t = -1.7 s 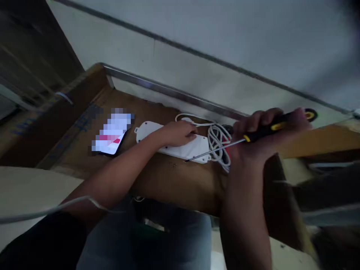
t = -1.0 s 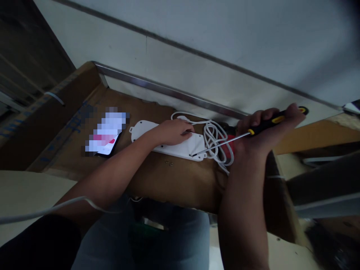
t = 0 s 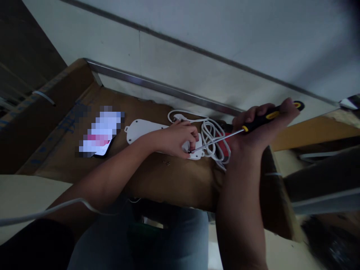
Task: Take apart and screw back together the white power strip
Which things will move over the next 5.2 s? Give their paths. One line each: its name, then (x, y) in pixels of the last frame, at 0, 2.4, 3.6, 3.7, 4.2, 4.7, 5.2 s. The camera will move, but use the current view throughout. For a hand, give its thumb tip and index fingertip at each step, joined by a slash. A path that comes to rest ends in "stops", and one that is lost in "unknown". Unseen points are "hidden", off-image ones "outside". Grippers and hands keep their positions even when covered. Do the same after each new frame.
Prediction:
black and yellow screwdriver: (249, 127) (258, 130) (264, 127) (257, 124) (257, 127) (259, 131) (249, 133)
left hand: (189, 156)/(189, 154) (183, 150)/(192, 154) (217, 156)/(208, 150) (215, 155)/(209, 152) (220, 156)/(208, 145) (219, 159)/(213, 145) (215, 158)/(211, 150)
right hand: (297, 97)/(262, 115) (316, 97)/(274, 117) unknown

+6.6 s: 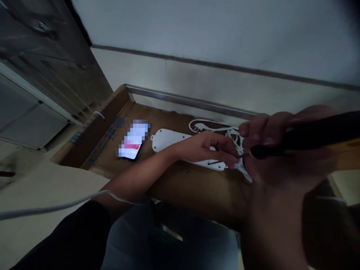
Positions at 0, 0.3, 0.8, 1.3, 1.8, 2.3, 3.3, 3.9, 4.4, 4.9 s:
black and yellow screwdriver: (273, 149) (277, 144) (285, 141) (296, 147) (298, 147) (282, 143) (265, 138) (245, 135) (248, 135) (268, 132)
small dark screw: hidden hidden hidden hidden hidden hidden (194, 171) (194, 171) (194, 168) (200, 163)
left hand: (244, 168)/(234, 162) (241, 164)/(236, 166) (249, 167)/(234, 158) (249, 169)/(231, 156) (205, 166)/(222, 144) (207, 168)/(220, 142) (203, 136)/(214, 136) (204, 135)/(212, 137) (205, 135)/(212, 137) (203, 144)/(207, 155)
right hand: (332, 152)/(297, 129) (274, 122)/(311, 95) (274, 140)/(351, 93) (325, 163)/(331, 107) (287, 131)/outside unknown

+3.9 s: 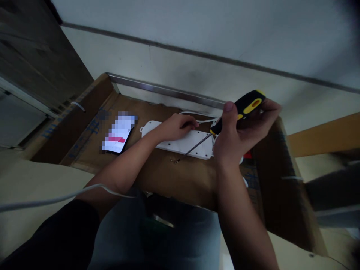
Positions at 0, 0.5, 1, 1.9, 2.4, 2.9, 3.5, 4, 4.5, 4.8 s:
black and yellow screwdriver: (222, 124) (226, 125) (244, 122) (268, 118) (266, 118) (266, 110) (235, 88) (219, 90) (236, 90) (243, 92)
small dark screw: (178, 160) (179, 159) (186, 155) (204, 129) (203, 131) (199, 132) (197, 130) hidden hidden hidden
left hand: (190, 127)/(198, 129) (190, 127)/(197, 129) (188, 136)/(192, 146) (191, 131)/(197, 131) (193, 132)/(199, 131) (192, 133)/(198, 133) (201, 149)/(199, 131) (209, 128)/(202, 129) (209, 127)/(204, 129) (213, 129)/(208, 125)
right hand: (230, 105)/(251, 108) (244, 100)/(261, 106) (275, 99)/(276, 109) (315, 109)/(312, 113) (310, 108)/(309, 112) (293, 96)/(332, 87) (266, 41)/(276, 30) (232, 47)/(244, 39) (262, 53)/(270, 23) (244, 57)/(282, 60)

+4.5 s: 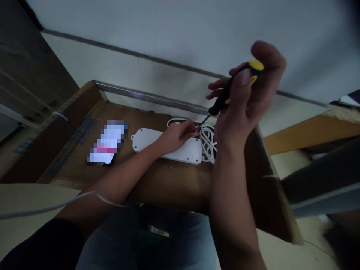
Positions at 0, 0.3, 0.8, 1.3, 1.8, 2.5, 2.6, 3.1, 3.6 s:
black and yellow screwdriver: (220, 103) (226, 105) (226, 103) (232, 103) (230, 98) (231, 103) (228, 101) (220, 100) (223, 102)
left hand: (198, 134)/(194, 135) (202, 136)/(198, 132) (199, 132)/(195, 131) (200, 132)/(195, 130) (201, 132)/(196, 129) (201, 133)/(196, 132) (200, 131)/(194, 131) (202, 133)/(194, 130) (199, 132)/(200, 127)
right hand: (238, 75)/(242, 50) (224, 77)/(254, 80) (233, 73)/(252, 74) (245, 72)/(258, 70) (263, 67)/(259, 52) (248, 69)/(261, 70) (278, 65)/(253, 54) (245, 73)/(241, 60) (241, 74)/(246, 72)

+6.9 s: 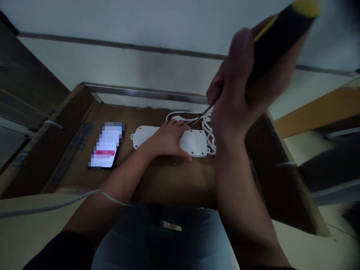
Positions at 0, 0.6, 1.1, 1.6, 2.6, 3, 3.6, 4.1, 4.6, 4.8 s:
black and yellow screwdriver: (232, 83) (220, 124) (218, 125) (218, 121) (220, 118) (220, 117) (218, 116) (217, 112) (191, 95) (176, 84)
small dark screw: hidden (182, 164) (181, 162) (171, 154) (172, 139) (170, 133) (170, 132) (168, 132) (165, 133) (164, 134)
left hand: (191, 162)/(192, 131) (175, 123)/(179, 121) (169, 114)/(169, 118) (172, 113)/(174, 121) (172, 113)/(174, 121) (172, 114)/(174, 122) (174, 115)/(174, 123) (174, 116)/(174, 123) (156, 83)/(173, 110) (170, 96)/(173, 109)
right hand: (234, 39)/(223, 50) (257, 84)/(231, 101) (253, 87)/(229, 102) (257, 91)/(231, 104) (260, 93)/(236, 106) (261, 94)/(236, 106) (259, 93)/(234, 106) (255, 86)/(238, 97) unknown

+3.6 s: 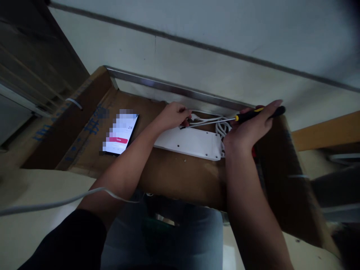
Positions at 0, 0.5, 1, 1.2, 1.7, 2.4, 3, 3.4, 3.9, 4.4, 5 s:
black and yellow screwdriver: (238, 118) (242, 114) (225, 91) (215, 77) (211, 75) (199, 76) (208, 76) (214, 80) (209, 77) (214, 79) (211, 78)
left hand: (191, 111)/(190, 119) (191, 112)/(190, 119) (186, 74)/(197, 105) (199, 89)/(197, 104) (192, 83)/(193, 102) (196, 92)/(194, 102) (195, 87)/(196, 99) (196, 86)/(201, 97) (193, 81)/(197, 98) (196, 87)/(203, 94) (199, 92)/(200, 94)
right hand: (291, 99)/(259, 110) (293, 91)/(270, 100) unknown

